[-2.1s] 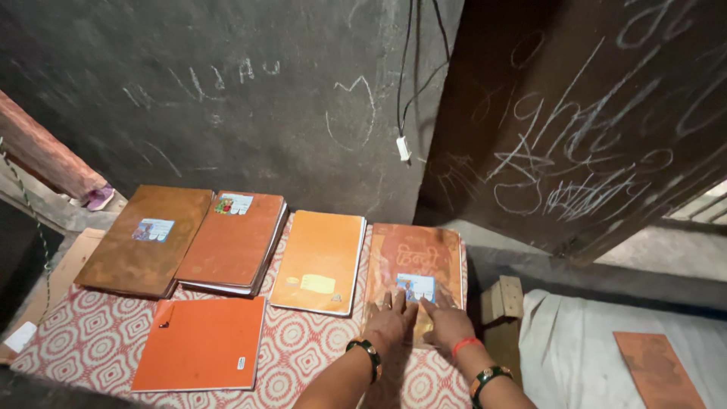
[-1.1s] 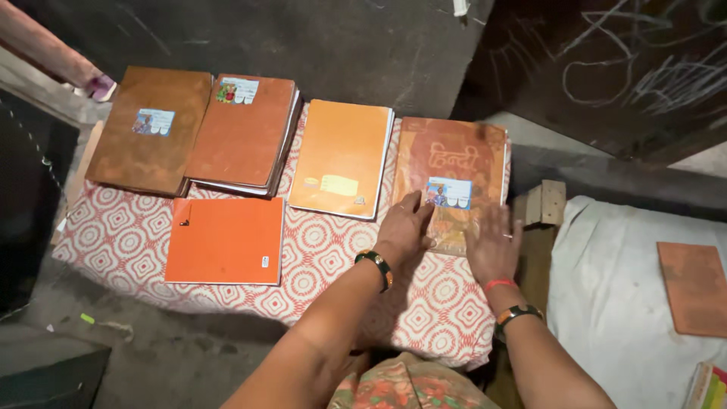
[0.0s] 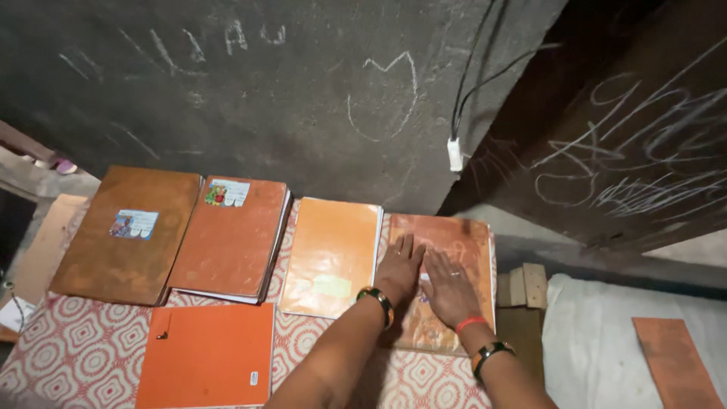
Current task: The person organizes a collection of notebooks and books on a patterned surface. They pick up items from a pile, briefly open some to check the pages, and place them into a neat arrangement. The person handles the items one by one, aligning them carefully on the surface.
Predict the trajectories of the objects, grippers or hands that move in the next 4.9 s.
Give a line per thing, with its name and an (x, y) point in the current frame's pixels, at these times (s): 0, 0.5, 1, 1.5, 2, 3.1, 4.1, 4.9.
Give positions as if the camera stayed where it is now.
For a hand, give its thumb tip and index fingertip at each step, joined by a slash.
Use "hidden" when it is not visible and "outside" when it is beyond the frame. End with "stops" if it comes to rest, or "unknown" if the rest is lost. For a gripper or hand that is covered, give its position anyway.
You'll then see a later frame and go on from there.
left hand: (418, 272)/(422, 241) (427, 279)/(427, 221) (427, 282)/(423, 221) (420, 313)/(416, 254) (418, 303)/(419, 276) (428, 344)/(435, 325) outside outside
right hand: (423, 284)/(430, 255) (431, 249)/(440, 222) (447, 246)/(470, 220) (457, 279)/(481, 256) (461, 317)/(468, 288) (516, 388)/(538, 363) outside outside

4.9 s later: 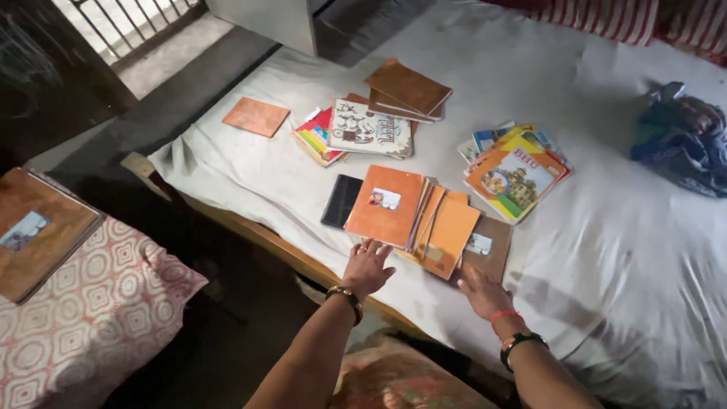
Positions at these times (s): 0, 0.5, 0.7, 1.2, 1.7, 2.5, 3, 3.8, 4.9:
orange-brown covered notebook with cartoon label: (385, 206) (385, 206) (385, 206) (381, 188) (378, 191) (370, 206) (290, 242) (73, 362) outside
left hand: (393, 271)/(389, 248) (398, 264)/(393, 242) (388, 253)/(381, 230) (365, 230)/(351, 215) (381, 218)/(367, 210) (347, 220)/(341, 221) (261, 259)/(257, 260) (62, 389)/(64, 392) outside
right hand: (461, 284)/(474, 267) (459, 273)/(469, 261) (446, 264)/(454, 258) (400, 242)/(402, 247) (403, 244)/(408, 255) (403, 228)/(401, 223) (332, 241)/(326, 237) (158, 326)/(155, 316) (61, 327)/(60, 322)

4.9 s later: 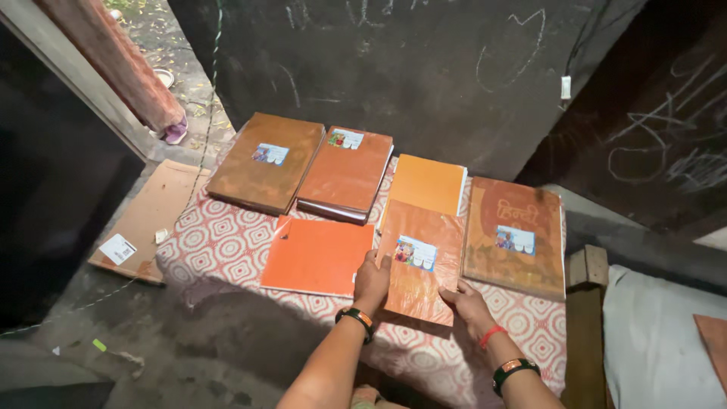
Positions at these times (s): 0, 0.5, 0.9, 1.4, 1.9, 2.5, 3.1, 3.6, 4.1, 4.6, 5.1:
orange-brown covered notebook with cartoon label: (418, 261) (421, 224) (421, 204) (423, 197) (424, 199) (427, 203) (467, 222) (471, 221) (465, 214) (475, 214) (475, 214)
left hand: (388, 256)/(379, 251) (394, 230)/(383, 226) (396, 216)/(382, 205) (400, 215)/(386, 203) (401, 222)/(385, 203) (401, 232)/(387, 207) (405, 227)/(391, 203) (415, 216)/(394, 214) (414, 200)/(405, 187) (406, 210)/(387, 206) (412, 201)/(403, 193)
right hand: (442, 289)/(440, 280) (440, 260)/(444, 266) (447, 245)/(451, 239) (450, 241)/(455, 234) (450, 242)/(455, 235) (450, 247)/(453, 239) (502, 253)/(505, 245) (471, 257)/(496, 241) (461, 240)/(478, 226) (436, 238)/(444, 223) (440, 224)/(443, 235)

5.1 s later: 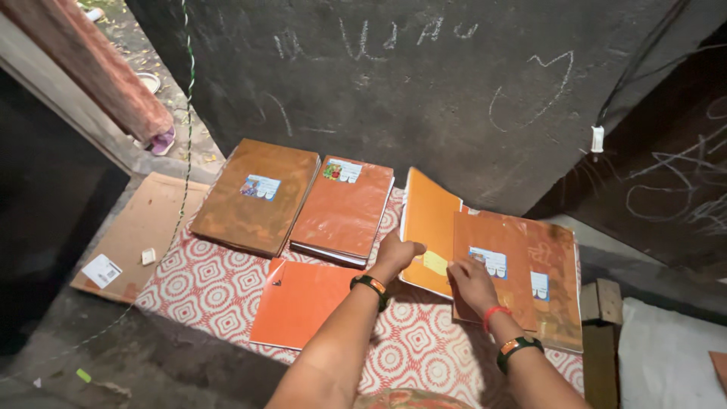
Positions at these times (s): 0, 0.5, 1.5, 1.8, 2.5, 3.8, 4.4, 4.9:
yellow-orange notebook with yellow label: (431, 232) (431, 240) (439, 243) (435, 243) (438, 226) (279, 222) (252, 219) (258, 210)
left hand: (423, 247)/(413, 234) (415, 258)/(400, 222) (416, 253)/(407, 225) (412, 249)/(397, 224) (406, 226)/(405, 204) (247, 224)/(239, 216) (266, 246)/(261, 221) (283, 221)/(276, 199)
right hand: (452, 266)/(454, 277) (434, 264)/(444, 276) (453, 265)/(468, 282) (451, 270)/(464, 287) (447, 242)/(461, 246) (293, 280)/(287, 255) (277, 276)/(271, 252) (299, 257)/(291, 244)

